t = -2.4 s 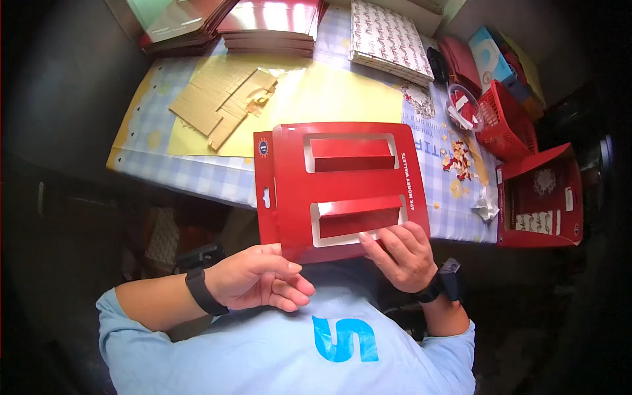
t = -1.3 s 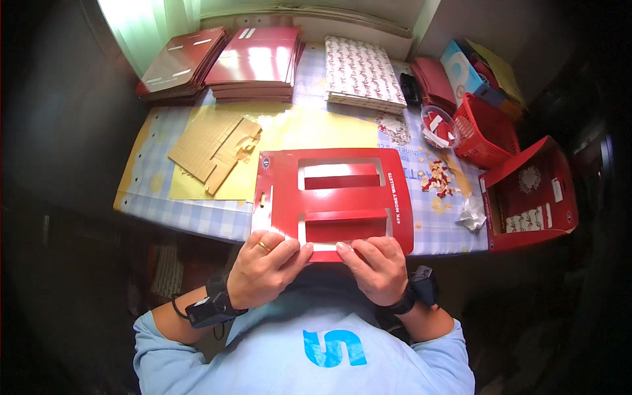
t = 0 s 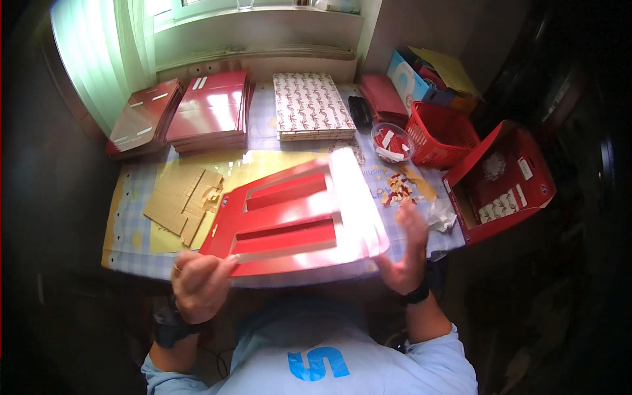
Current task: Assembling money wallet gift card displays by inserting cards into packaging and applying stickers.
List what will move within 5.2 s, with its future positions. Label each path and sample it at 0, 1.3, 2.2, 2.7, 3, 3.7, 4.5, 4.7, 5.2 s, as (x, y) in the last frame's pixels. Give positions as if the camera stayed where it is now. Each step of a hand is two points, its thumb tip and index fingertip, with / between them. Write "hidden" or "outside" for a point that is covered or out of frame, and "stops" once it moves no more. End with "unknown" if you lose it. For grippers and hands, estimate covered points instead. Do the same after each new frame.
red money wallet packaging box: (294, 217) (313, 274) (313, 263) (312, 272) (314, 275) (313, 278) (313, 287) (314, 290) (314, 292)
left hand: (229, 269)/(234, 265) (251, 251)/(246, 229) (295, 199)/(294, 194) (281, 211)/(285, 207) (266, 225)/(288, 212) (268, 232)/(293, 221) (301, 248)/(297, 230) (306, 251)/(297, 234) (311, 255)/(304, 246)
right hand: (368, 254)/(388, 220) (371, 237)/(379, 212) (338, 194)/(339, 189) (323, 209)/(323, 205) (327, 224)/(326, 218) (337, 213)/(342, 210) (338, 220)/(335, 227) (342, 223)/(341, 235) (346, 230)/(346, 239)

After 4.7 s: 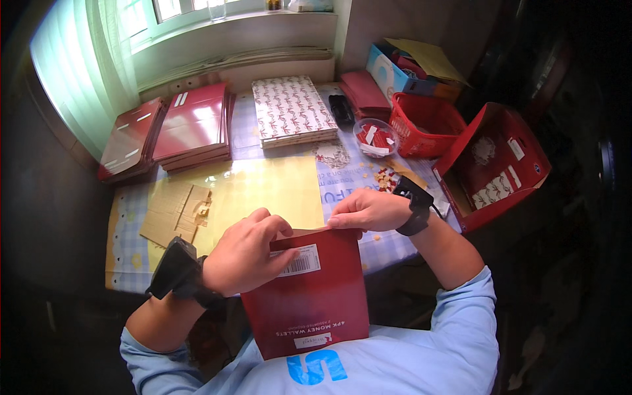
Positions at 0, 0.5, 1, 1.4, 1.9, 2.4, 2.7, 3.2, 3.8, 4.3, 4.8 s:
left hand: (295, 255)/(285, 239) (299, 259)/(291, 251) (293, 242)/(269, 247) (296, 236)/(275, 239) (283, 237)/(263, 237) (283, 240)/(271, 242) (286, 244)/(276, 247) (270, 238)/(263, 249) (263, 243)/(258, 251) (256, 247)/(250, 254) (253, 249)/(250, 253)
right hand: (329, 223)/(330, 236) (334, 230)/(335, 239) (337, 248)/(326, 237) (325, 239)/(330, 227) (319, 244)/(326, 234) (315, 243)/(313, 235) (315, 246)/(312, 238) (306, 247)/(308, 238) (286, 260)/(282, 251) (276, 264)/(260, 253) (276, 264)/(252, 253)

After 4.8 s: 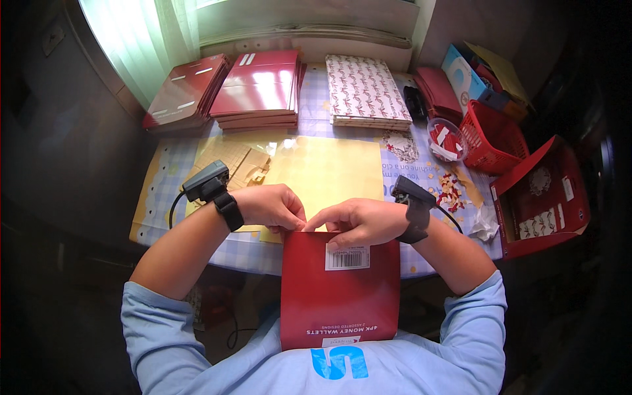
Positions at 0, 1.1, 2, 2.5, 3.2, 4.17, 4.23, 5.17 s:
red money wallet packaging box: (340, 289) (350, 289) (341, 268) (343, 277) (344, 281) (337, 288) stops
left hand: (304, 229)/(299, 232) (309, 235)/(317, 231) (292, 201)/(294, 199) (360, 235)/(356, 222) (358, 244)/(354, 232) (345, 250)/(337, 239) (344, 252)/(340, 238) (317, 257)/(325, 241)
right hand: (328, 250)/(304, 233) (397, 244)/(402, 242) (391, 217)/(396, 214) (401, 222)/(394, 214) (407, 226)/(397, 226) (396, 254)/(395, 241) (398, 254)/(398, 240) (403, 259)/(407, 246)

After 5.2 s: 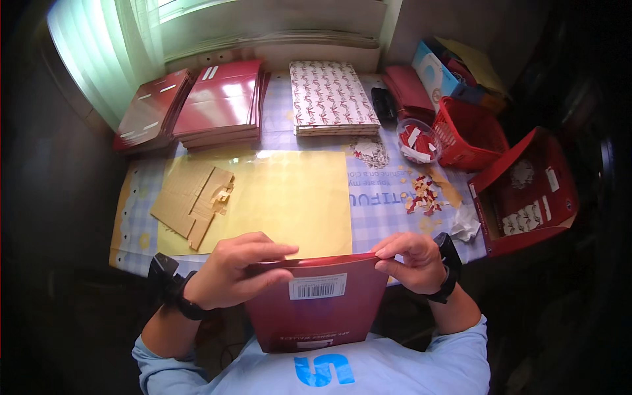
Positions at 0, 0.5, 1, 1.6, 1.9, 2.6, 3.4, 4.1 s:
red money wallet packaging box: (314, 303) (331, 304) (308, 210) (306, 218) (309, 217) (308, 214) (304, 213) (306, 226)
left hand: (285, 274)/(292, 258) (285, 300)/(303, 285) (273, 313)/(293, 318) (309, 288)/(315, 269) (307, 279)/(317, 266) (312, 278)/(320, 270) (333, 275)/(324, 266) (339, 271)/(317, 270)
right hand: (377, 268)/(379, 256) (404, 290)/(404, 277) (416, 290)/(418, 288) (349, 276)/(351, 257) (344, 275)/(348, 260) (349, 276)/(353, 265) (352, 272)/(351, 256) (347, 275)/(348, 259)

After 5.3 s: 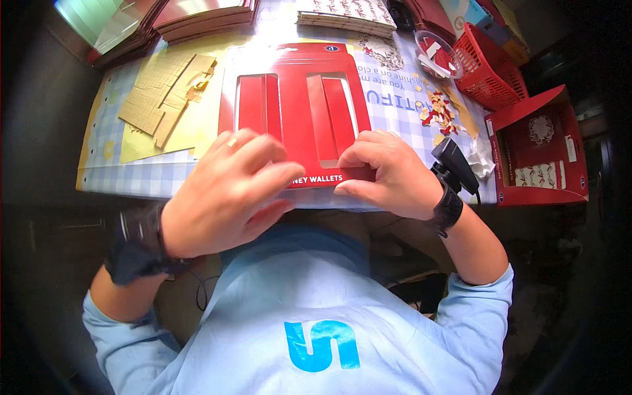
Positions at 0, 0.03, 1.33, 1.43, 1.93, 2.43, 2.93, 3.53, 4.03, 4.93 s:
red money wallet packaging box: (293, 113) (292, 111) (312, 252) (315, 253) (323, 250) (359, 310) (300, 290) (284, 139) (270, 141) (265, 146)
left hand: (276, 199)/(298, 170) (266, 202)/(290, 174) (298, 202)/(335, 178) (313, 202)/(348, 178) (312, 211)/(350, 188) (299, 304)/(363, 297) (231, 319)/outside (253, 220)/(254, 212) (285, 232)/(256, 191) (274, 219)/(267, 191)
right hand: (343, 188)/(350, 168) (343, 187)/(351, 166) (375, 208)/(366, 178) (377, 210)/(368, 179) (385, 222)/(376, 196) (537, 282)/(478, 219) (478, 341)/(429, 276) (329, 191)/(326, 210) (276, 173)/(285, 202) (286, 161)/(281, 197)

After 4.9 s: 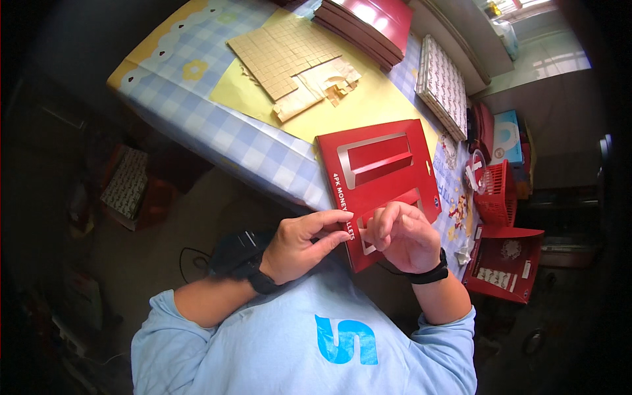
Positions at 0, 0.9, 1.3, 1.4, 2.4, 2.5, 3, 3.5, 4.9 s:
red money wallet packaging box: (381, 188) (386, 194) (393, 212) (396, 210) (484, 307) (442, 297) (395, 266) (398, 261) (441, 255)
left hand: (343, 240)/(349, 216) (329, 240)/(349, 226) (346, 250)/(363, 251) (344, 249)/(363, 253) (508, 283)/(536, 272) (471, 251)/(497, 246) (410, 225)/(435, 220) (395, 211)/(415, 205) (401, 240)/(437, 236)
right hand: (410, 214)/(387, 234) (388, 245)/(376, 249) (414, 269)/(399, 274) (426, 285)/(408, 286) (497, 289)/(523, 273) (478, 268)/(495, 248) (433, 235)/(434, 221) (435, 236)/(435, 226) (446, 270)/(467, 260)

